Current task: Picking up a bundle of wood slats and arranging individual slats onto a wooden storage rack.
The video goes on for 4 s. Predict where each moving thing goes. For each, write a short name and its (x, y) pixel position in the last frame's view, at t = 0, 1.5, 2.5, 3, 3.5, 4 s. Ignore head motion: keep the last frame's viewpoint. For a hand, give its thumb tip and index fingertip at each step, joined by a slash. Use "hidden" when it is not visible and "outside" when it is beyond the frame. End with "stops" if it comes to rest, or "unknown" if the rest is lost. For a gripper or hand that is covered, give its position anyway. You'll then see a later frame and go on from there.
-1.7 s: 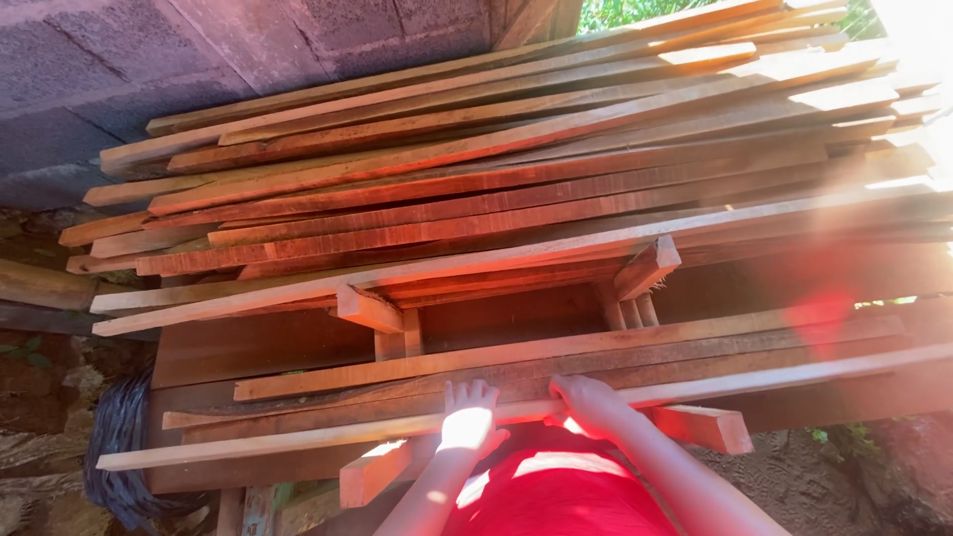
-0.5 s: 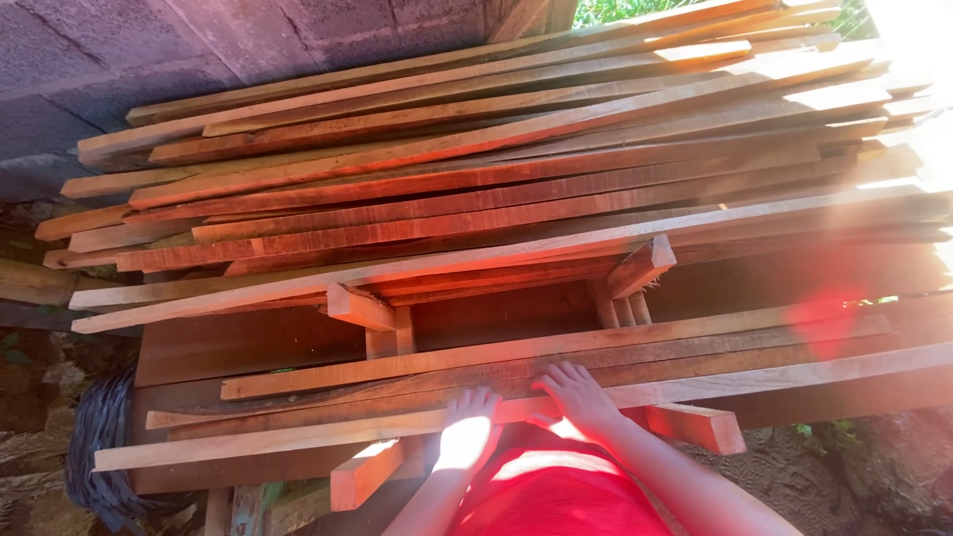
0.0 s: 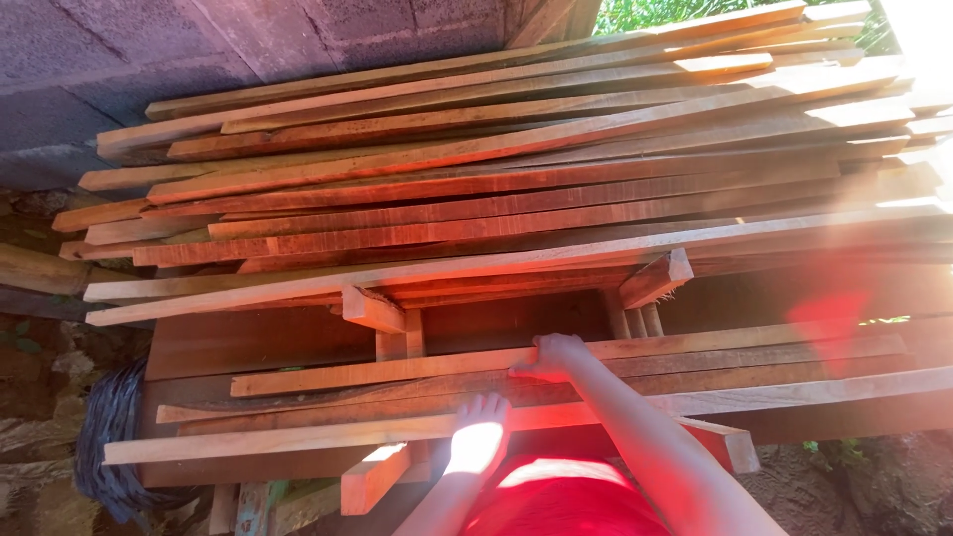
long pale wooden slat: (524, 259) (528, 361) (526, 419) (529, 387) stops
left hand: (498, 428)/(499, 413) (473, 384)/(445, 359) (485, 441)/(469, 403) (506, 418)/(484, 378) (490, 406)/(480, 383) (493, 420)/(481, 386)
right hand: (512, 375)/(542, 354) (584, 380)/(605, 340) (570, 431)/(572, 400) (557, 400)/(569, 376) (555, 401)/(559, 374) (553, 401)/(558, 378)

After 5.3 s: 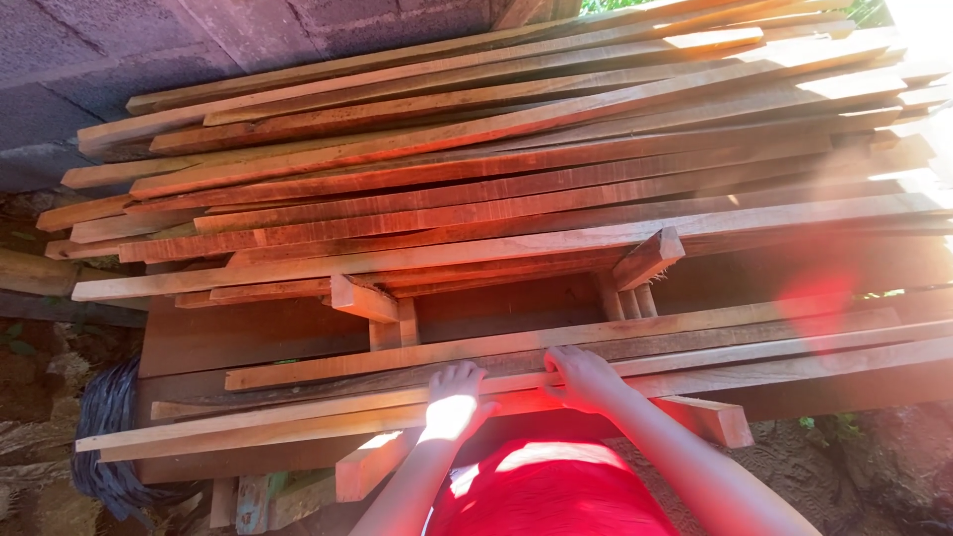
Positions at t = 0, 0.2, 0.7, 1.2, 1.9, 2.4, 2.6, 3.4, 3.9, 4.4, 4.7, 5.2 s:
left hand: (494, 407)/(483, 374) (493, 408)/(482, 373) (495, 406)/(478, 366) (503, 422)/(478, 374) (506, 427)/(479, 362) (492, 417)/(479, 372) (491, 418)/(479, 374) (500, 394)/(485, 374) (495, 400)/(480, 380) (490, 398)/(482, 385) (483, 395)/(475, 368) (498, 412)/(478, 372)
right hand: (547, 390)/(556, 371) (550, 386)/(559, 361) (545, 387)/(550, 365) (533, 391)/(541, 369) (518, 391)/(523, 370) (522, 363)/(544, 321) (520, 356)/(544, 316) (519, 364)/(546, 324) (522, 363)/(538, 322) (531, 401)/(513, 379) (531, 377)/(536, 357) (531, 390)/(536, 366)

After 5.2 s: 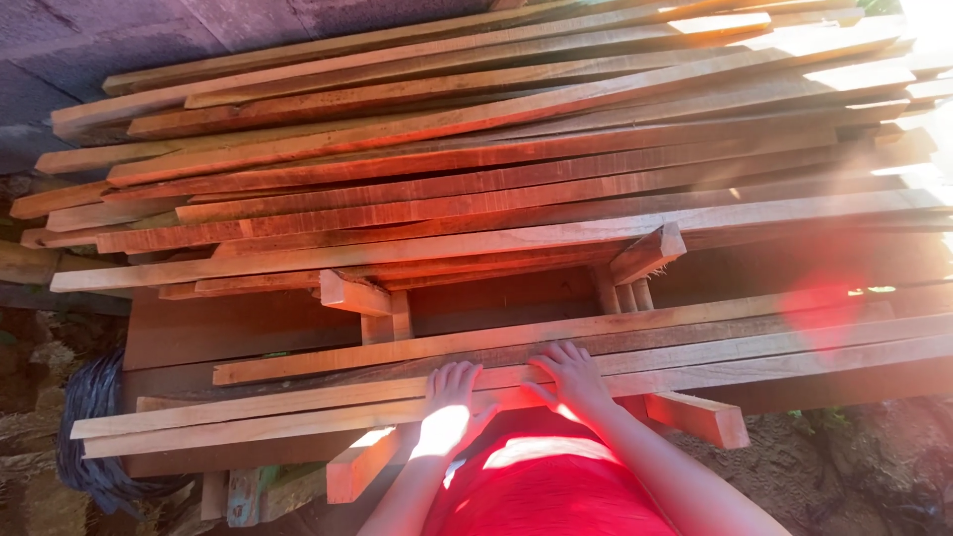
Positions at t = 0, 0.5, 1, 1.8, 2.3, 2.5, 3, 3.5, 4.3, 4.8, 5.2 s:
long pale wooden slat: (503, 240) (503, 240) (503, 240) (503, 240) (503, 240) (503, 240) (503, 240) (503, 240) (490, 234) (497, 208) (521, 324)
left hand: (496, 407)/(477, 367) (497, 410)/(476, 369) (499, 409)/(475, 359) (502, 408)/(477, 367) (502, 416)/(478, 358) (502, 414)/(487, 364) (499, 412)/(488, 366) (501, 375)/(485, 367) (437, 264)/(423, 233) (434, 231)/(423, 215) (492, 347)/(469, 318)
right hand: (530, 387)/(536, 362) (523, 386)/(533, 361) (516, 387)/(531, 365) (519, 388)/(522, 366) (514, 375)/(522, 341) (501, 363)/(523, 312) (498, 350)/(528, 324) (498, 343)/(524, 328) (525, 250)/(528, 228) (555, 214)/(558, 192) (572, 342)/(595, 307)

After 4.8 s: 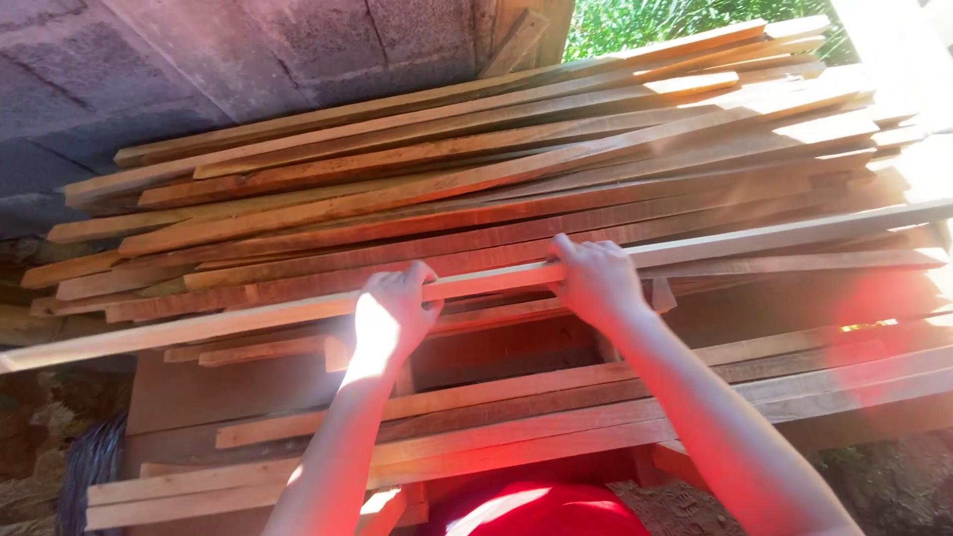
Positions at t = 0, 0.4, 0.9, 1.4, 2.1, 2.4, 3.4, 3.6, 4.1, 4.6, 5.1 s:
long pale wooden slat: (499, 278) (527, 397) (522, 393) (526, 399) (525, 404) (520, 402) (519, 395) (517, 398) (515, 399) (516, 411) (513, 420)
left hand: (438, 296)/(427, 282) (500, 418)/(476, 387) (490, 415)/(475, 387) (488, 409)/(478, 392) (511, 421)/(499, 393) (504, 419)/(492, 392) (491, 414)/(483, 388) (488, 405)/(484, 390) (488, 418)/(480, 393) (505, 444)/(480, 380) (495, 453)/(481, 378)
right hand: (555, 275)/(557, 255) (579, 412)/(600, 372) (543, 407)/(556, 380) (550, 407)/(555, 383) (542, 407)/(546, 388) (530, 413)/(537, 387) (526, 412)/(525, 386) (539, 400)/(526, 382) (531, 412)/(524, 387) (524, 412)/(525, 391) (526, 433)/(531, 409)

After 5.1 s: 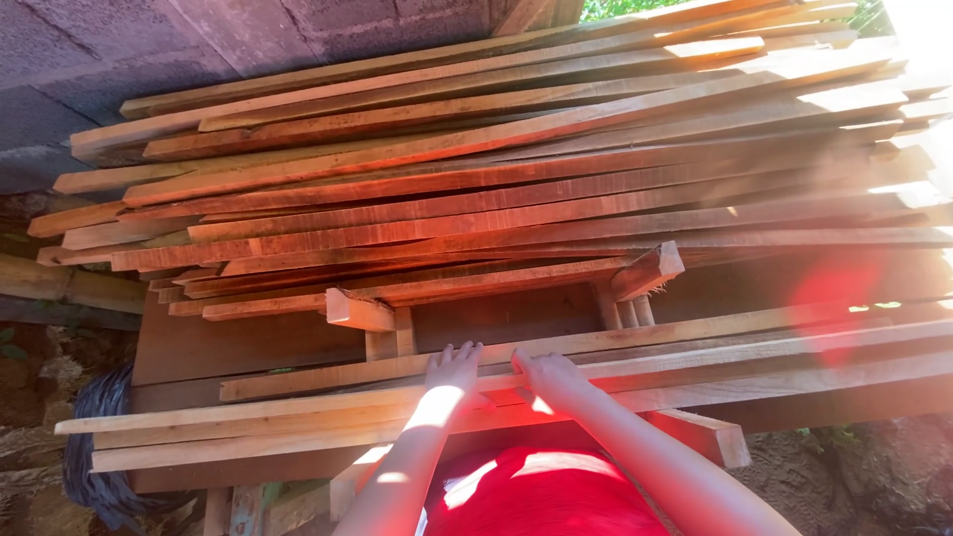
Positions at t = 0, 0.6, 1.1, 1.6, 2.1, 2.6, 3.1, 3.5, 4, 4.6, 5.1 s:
left hand: (487, 413)/(476, 341) (487, 406)/(475, 338) (490, 402)/(474, 339) (509, 438)/(474, 360) (466, 409)/(479, 362) (468, 408)/(477, 361) (513, 406)/(478, 356) (484, 211)/(461, 189) (460, 180)/(427, 126) (441, 110)/(422, 119) (399, 73)/(363, 40)
right hand: (518, 393)/(524, 370) (512, 377)/(504, 354) (503, 389)/(506, 358) (509, 359)/(525, 329) (491, 351)/(524, 339) (486, 358)/(525, 349) (503, 326)/(518, 328) (507, 191)/(520, 172) (519, 152)/(542, 100) (524, 95)/(536, 81) (515, 57)/(520, 9)

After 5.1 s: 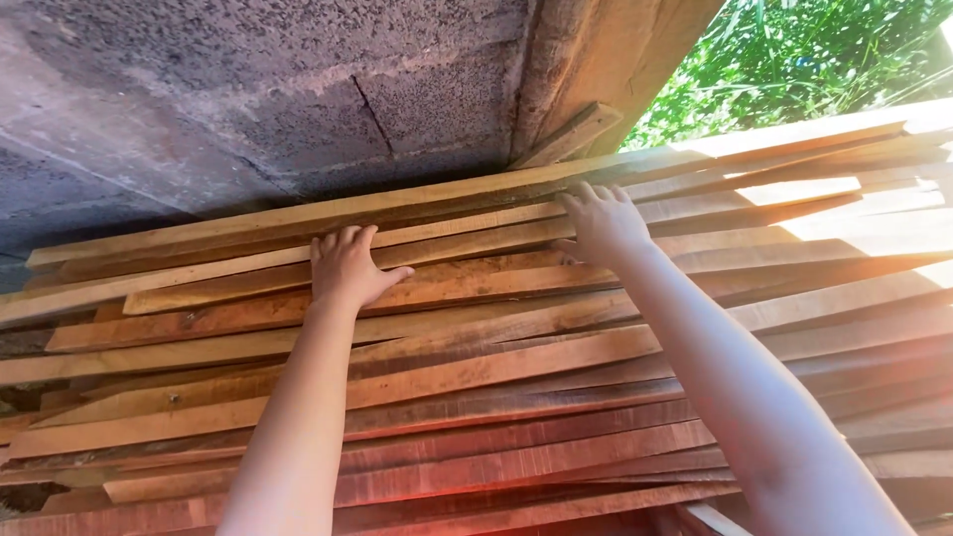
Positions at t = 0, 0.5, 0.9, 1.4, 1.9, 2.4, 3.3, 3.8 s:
long thin pale wooden slat: (484, 222) (484, 229) (505, 327) (550, 450) outside outside outside outside
shorter brown wooden slat: (488, 240) (491, 247) (513, 359) (537, 403) (563, 451) stops
left hand: (411, 266)/(367, 220) (408, 280)/(381, 233) (423, 407)/(393, 323) outside/(417, 519) outside outside outside outside
right hand: (556, 253)/(563, 193) (572, 252)/(578, 195) (634, 374)/(627, 302) outside/(730, 518) outside outside outside outside

